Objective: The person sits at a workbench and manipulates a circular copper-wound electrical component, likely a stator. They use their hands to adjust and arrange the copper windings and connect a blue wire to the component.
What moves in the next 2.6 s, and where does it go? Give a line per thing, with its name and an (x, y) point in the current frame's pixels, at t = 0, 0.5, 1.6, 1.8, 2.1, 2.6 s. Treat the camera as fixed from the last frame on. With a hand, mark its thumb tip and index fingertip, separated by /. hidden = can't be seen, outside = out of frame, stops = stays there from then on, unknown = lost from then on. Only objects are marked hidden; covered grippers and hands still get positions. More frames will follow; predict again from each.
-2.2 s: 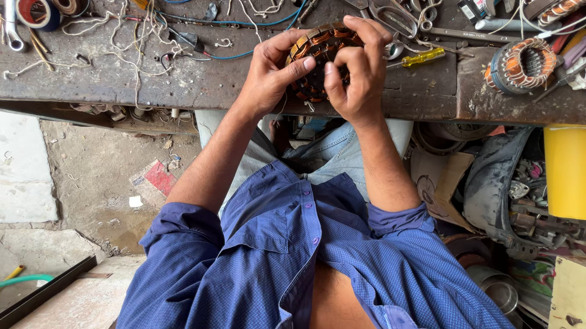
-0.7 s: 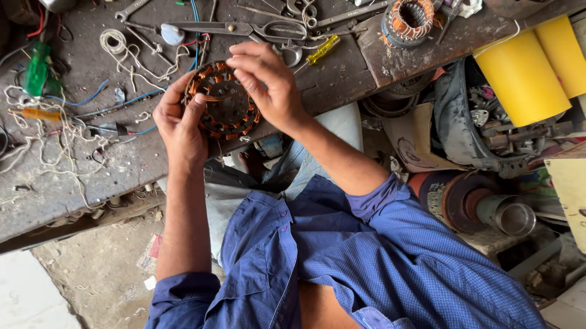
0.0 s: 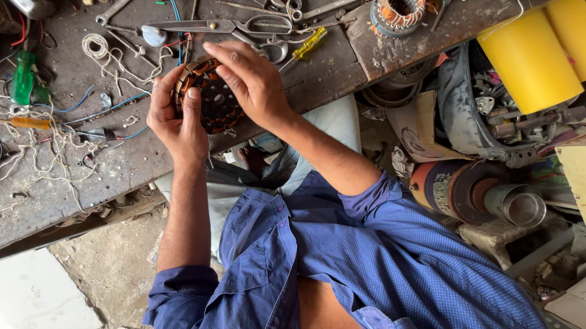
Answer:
left hand: (194, 87)/(183, 69) (191, 90)/(179, 71) (181, 76)/(186, 86) (147, 69)/(157, 79) (78, 102)/(101, 111) (197, 106)/(206, 101)
right hand: (216, 70)/(207, 44) (212, 86)/(212, 68) (218, 102)/(213, 70) (217, 123)/(221, 72) (211, 114)/(222, 65) (223, 109)/(222, 58)

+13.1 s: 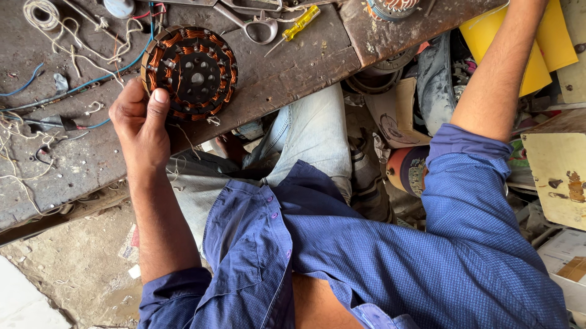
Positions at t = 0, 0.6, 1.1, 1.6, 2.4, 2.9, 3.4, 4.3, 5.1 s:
flat round copper-wound stator: (190, 73) (193, 73) (188, 78) (188, 88) (180, 88) (208, 108) (226, 111) (205, 99) (209, 110)
left hand: (164, 86)/(162, 102) (167, 85)/(170, 91) (166, 92)/(171, 83) (169, 104)/(172, 98) (167, 107)/(170, 96) (206, 136)/(189, 115) (211, 136)/(196, 112) (189, 125)/(177, 107) (206, 141)/(192, 116)

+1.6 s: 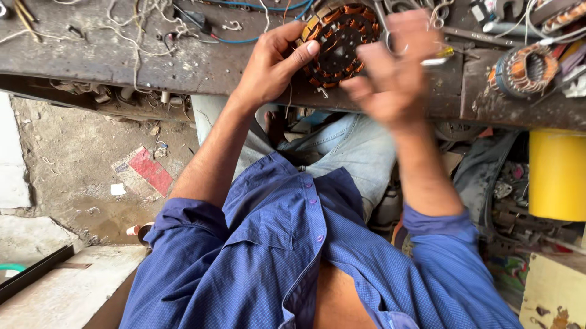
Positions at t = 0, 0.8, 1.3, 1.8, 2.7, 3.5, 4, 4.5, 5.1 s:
flat round copper-wound stator: (339, 44) (336, 40) (347, 71) (358, 83) (346, 62) (350, 74) (357, 79) (349, 84) (352, 62)
left hand: (317, 46)/(315, 44) (317, 48)/(317, 41) (325, 93)/(326, 66) (331, 96)/(337, 67) (323, 75)/(322, 53) (327, 97)/(331, 69) (343, 78)/(350, 62) (348, 72)/(347, 71) (333, 39)/(333, 40)
right hand: (362, 74)/(375, 49) (503, 86)/(468, 91) (443, 108)/(442, 58) (372, 104)/(371, 72) (346, 88)/(360, 74) (364, 85)/(392, 66) (364, 83)/(387, 57) (363, 86)/(384, 62) (374, 60)/(381, 31)

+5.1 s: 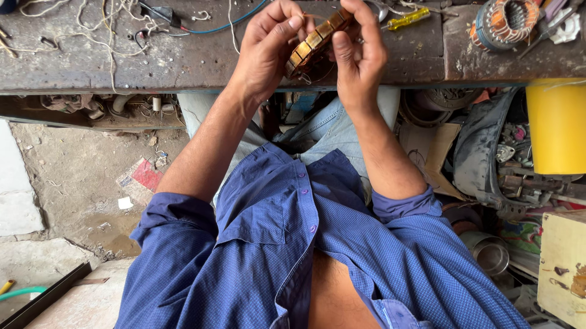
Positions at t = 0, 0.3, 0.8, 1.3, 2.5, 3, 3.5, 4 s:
flat round copper-wound stator: (320, 42) (327, 40) (331, 37) (325, 33) (293, 19) (292, 31) (288, 32) (285, 33)
left hand: (297, 20)/(298, 23) (268, 11)/(265, 21) (94, 20)/(92, 13) (325, 59)/outside (273, 6)/(279, 1) (274, 9)/(277, 7) (276, 6)/(280, 5) (268, 9)/(273, 7)
right hand: (341, 37)/(346, 7) (359, 39)/outside (362, 26)/outside (351, 20)/outside outside outside/(317, 11) outside (292, 1)/(298, 1)

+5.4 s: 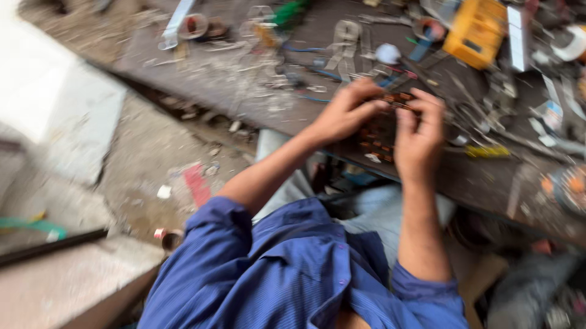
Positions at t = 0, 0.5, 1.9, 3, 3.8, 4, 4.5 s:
flat round copper-wound stator: (385, 126) (389, 122) (389, 129) (393, 132) (392, 131) (392, 142) (405, 140)
left hand: (383, 106)/(384, 99) (381, 100)/(384, 94) (378, 108)/(383, 96) (384, 120)/(396, 109) (385, 121)/(394, 110) (387, 125)/(385, 124) (361, 107)/(343, 115)
right hand: (404, 109)/(411, 110) (420, 107)/(423, 107) (408, 148)/(441, 126) (404, 124)/(413, 121) (429, 120)/(421, 118) (426, 125)/(418, 123) (452, 124)/(439, 144)

